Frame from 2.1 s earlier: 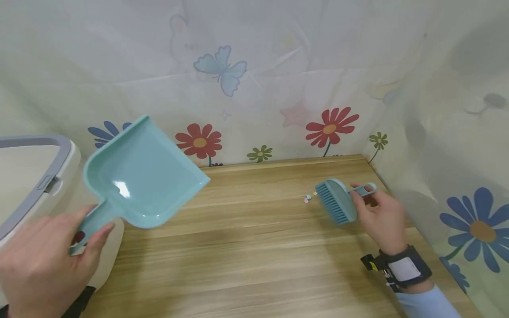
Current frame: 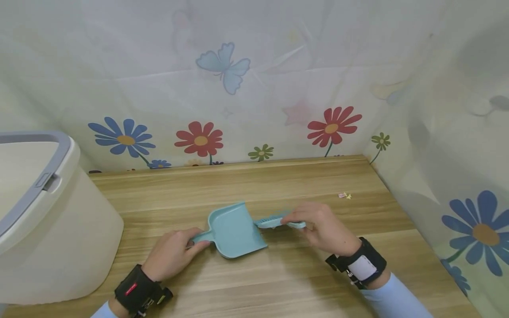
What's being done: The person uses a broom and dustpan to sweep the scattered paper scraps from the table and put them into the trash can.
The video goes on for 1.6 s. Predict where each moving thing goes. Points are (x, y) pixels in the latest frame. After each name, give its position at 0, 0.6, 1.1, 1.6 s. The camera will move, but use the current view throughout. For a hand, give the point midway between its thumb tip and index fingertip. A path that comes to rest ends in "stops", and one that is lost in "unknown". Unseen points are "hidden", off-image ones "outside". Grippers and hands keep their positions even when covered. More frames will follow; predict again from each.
small blue hand broom: (274, 222) (293, 201) (265, 207) (257, 220)
small cluster of paper scraps: (310, 198) (310, 198) (265, 227) (231, 234)
right hand: (293, 219) (298, 198) (267, 205) (267, 197)

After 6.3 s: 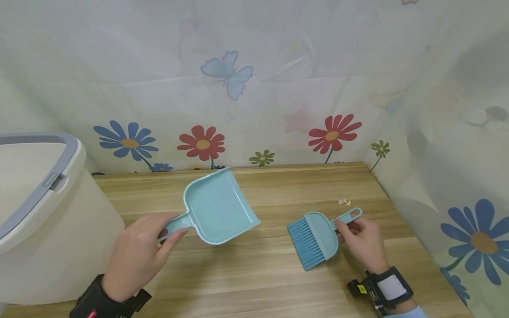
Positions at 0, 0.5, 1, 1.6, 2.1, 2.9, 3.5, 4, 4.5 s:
light blue dustpan: (218, 208) (242, 228) (248, 233) stops
small blue hand broom: (317, 238) (318, 237) (325, 234) (355, 189) (314, 198) (268, 219) (272, 204) (262, 222) (270, 222)
small cluster of paper scraps: (344, 202) (344, 202) (344, 202) (344, 202) (311, 219) (246, 251) stops
left hand: (192, 221) (222, 232) (228, 239) (231, 242) (232, 242) (228, 251) stops
right hand: (339, 221) (339, 221) (345, 214) (363, 190) (319, 198) (277, 203) (279, 204) (266, 219) (279, 204)

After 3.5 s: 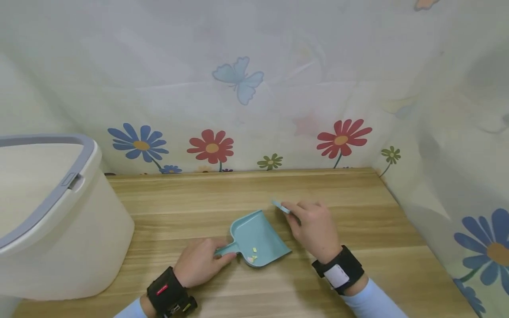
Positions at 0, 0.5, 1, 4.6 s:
small blue hand broom: (281, 208) (271, 225) (278, 226) (302, 215)
right hand: (287, 208) (275, 223) (288, 208) (307, 196)

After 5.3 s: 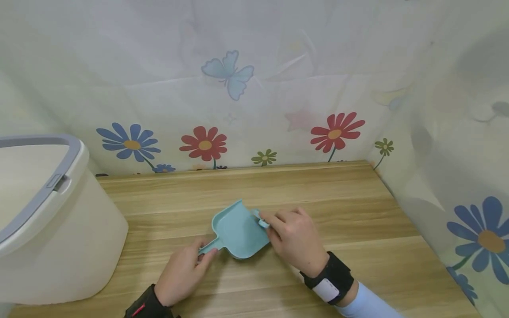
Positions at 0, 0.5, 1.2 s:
small blue hand broom: (261, 219) (254, 233) (243, 238)
left hand: (221, 245) (240, 267) (245, 275)
right hand: (268, 218) (245, 248) (247, 259)

